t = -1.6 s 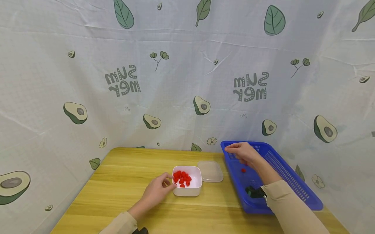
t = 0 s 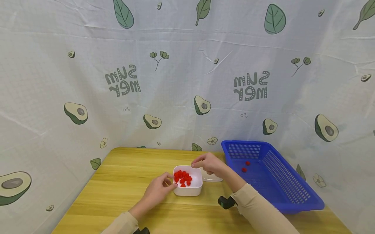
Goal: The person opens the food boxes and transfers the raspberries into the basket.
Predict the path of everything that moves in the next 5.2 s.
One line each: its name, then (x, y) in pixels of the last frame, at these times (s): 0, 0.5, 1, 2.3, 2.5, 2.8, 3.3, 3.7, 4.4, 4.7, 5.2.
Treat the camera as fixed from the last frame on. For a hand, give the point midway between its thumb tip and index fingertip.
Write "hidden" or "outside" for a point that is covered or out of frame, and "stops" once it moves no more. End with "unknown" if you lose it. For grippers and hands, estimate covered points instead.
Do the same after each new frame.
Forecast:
right hand: (199, 167) (192, 173) (190, 180) (184, 187) (183, 186) (183, 187) (183, 187) (183, 187) (183, 186) (183, 184) (185, 179)

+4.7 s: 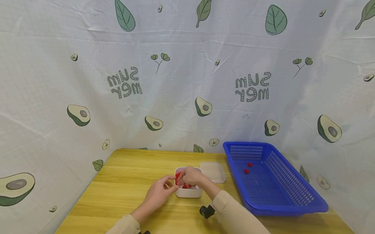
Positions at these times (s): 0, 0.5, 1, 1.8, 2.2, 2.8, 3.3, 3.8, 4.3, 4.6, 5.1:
red raspberry: hidden (181, 176) (184, 169) (207, 152) (219, 149) (235, 152) (244, 157) (250, 165) (251, 173) stops
right hand: (184, 186) (187, 180) (192, 171) (215, 154) (227, 151) (244, 154) (253, 161) (265, 166) (268, 169) (264, 165) (245, 155)

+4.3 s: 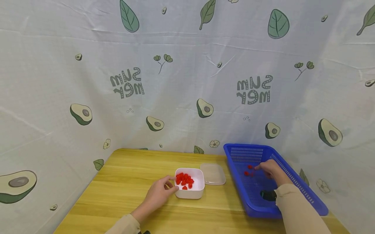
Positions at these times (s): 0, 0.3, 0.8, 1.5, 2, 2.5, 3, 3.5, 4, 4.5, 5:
right hand: (268, 171) (264, 167) (246, 157) (230, 153) (222, 156) (212, 163) (204, 171) (199, 177) (195, 180) (193, 184) (194, 190)

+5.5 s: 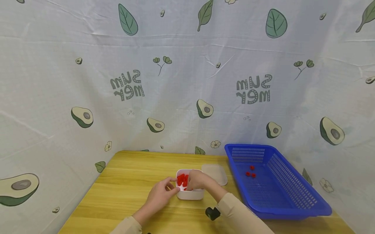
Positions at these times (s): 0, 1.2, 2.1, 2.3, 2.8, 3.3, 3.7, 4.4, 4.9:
red raspberry: (185, 189) hidden hidden hidden hidden (183, 175) (188, 167) (203, 154) (217, 151)
right hand: (194, 191) (188, 187) (188, 188) (188, 188) (189, 188) (191, 177) (195, 170) (210, 156) (224, 152)

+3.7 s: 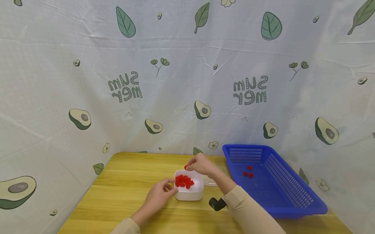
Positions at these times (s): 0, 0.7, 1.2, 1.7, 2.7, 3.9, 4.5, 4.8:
red raspberry: (186, 167) (201, 154) (215, 151) (228, 151) (242, 161) (247, 174) (242, 179) (242, 179)
right hand: (193, 170) (208, 157) (222, 152) (235, 153) (250, 164) (263, 174) (248, 167) (241, 162)

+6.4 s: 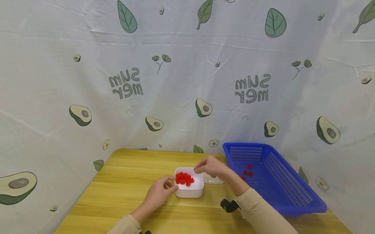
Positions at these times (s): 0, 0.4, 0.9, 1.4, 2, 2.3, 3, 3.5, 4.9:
right hand: (202, 172) (195, 178) (190, 184) (187, 189) (186, 191) (185, 188) (186, 180) stops

